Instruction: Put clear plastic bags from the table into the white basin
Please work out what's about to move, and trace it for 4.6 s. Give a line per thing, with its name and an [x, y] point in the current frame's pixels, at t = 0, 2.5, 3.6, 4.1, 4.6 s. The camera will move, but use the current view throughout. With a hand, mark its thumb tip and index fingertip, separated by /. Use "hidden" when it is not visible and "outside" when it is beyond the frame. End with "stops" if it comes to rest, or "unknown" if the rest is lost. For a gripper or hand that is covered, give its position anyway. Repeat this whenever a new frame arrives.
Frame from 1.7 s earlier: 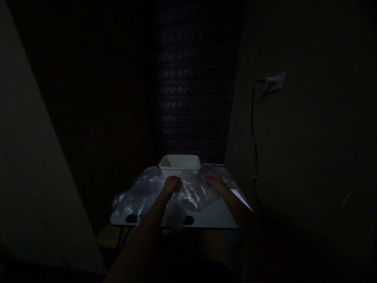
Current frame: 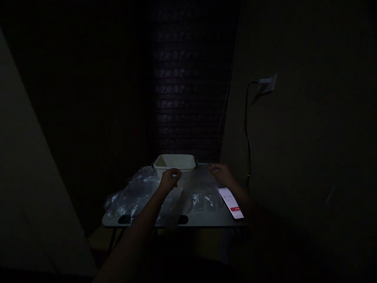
clear plastic bag: [198, 193] [201, 203] [199, 207] stops
left hand: [181, 173]/[181, 176] [191, 218]/[194, 206] [184, 195]/[182, 198] [183, 191]/[184, 196] [188, 190]/[190, 191]

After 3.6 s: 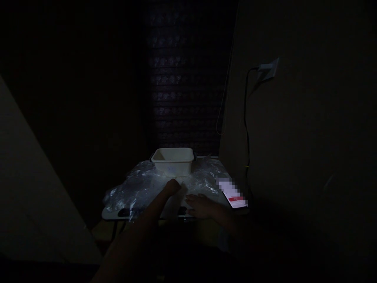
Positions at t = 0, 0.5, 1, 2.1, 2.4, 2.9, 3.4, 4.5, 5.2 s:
left hand: [182, 187]/[181, 191] [182, 184]/[183, 188] [186, 183]/[189, 183] [194, 209]/[190, 196] unknown
right hand: [187, 214]/[183, 202] [186, 211]/[181, 201] [188, 209]/[184, 202] [190, 204]/[188, 194] [197, 200]/[197, 191] [221, 186]/[220, 188] [221, 189]/[219, 190] [220, 185]/[215, 180] [210, 187]/[207, 184]

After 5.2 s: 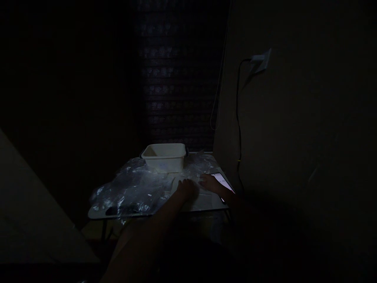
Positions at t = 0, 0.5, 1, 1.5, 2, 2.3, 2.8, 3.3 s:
left hand: [195, 191]/[192, 184] [205, 197]/[201, 191] [200, 196]/[196, 192] [205, 200]/[202, 191] [207, 202]/[204, 192] [207, 202]/[204, 193] [207, 202]/[204, 193] [175, 188]/[181, 180]

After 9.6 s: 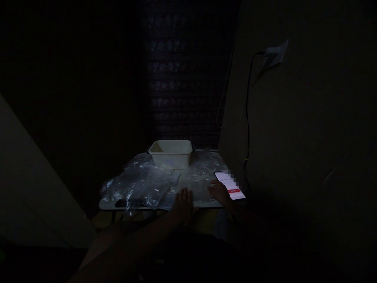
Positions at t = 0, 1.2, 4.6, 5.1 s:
left hand: [198, 207]/[191, 193] [188, 205]/[191, 191] [186, 190]/[185, 190] unknown

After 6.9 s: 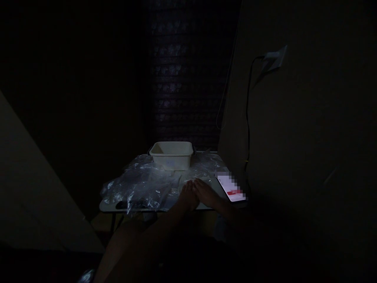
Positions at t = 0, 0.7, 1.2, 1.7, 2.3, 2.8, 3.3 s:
left hand: [199, 195]/[196, 184] [198, 192]/[194, 184] [198, 194]/[188, 182] [197, 193]/[192, 184] [202, 196]/[196, 183] [201, 210]/[204, 205] [198, 212]/[204, 204]
right hand: [195, 190]/[192, 184] [197, 190]/[196, 182] [199, 192]/[202, 182] [198, 193]/[197, 184] [204, 184]/[204, 175] [208, 179]/[207, 172] [209, 179]/[207, 172]

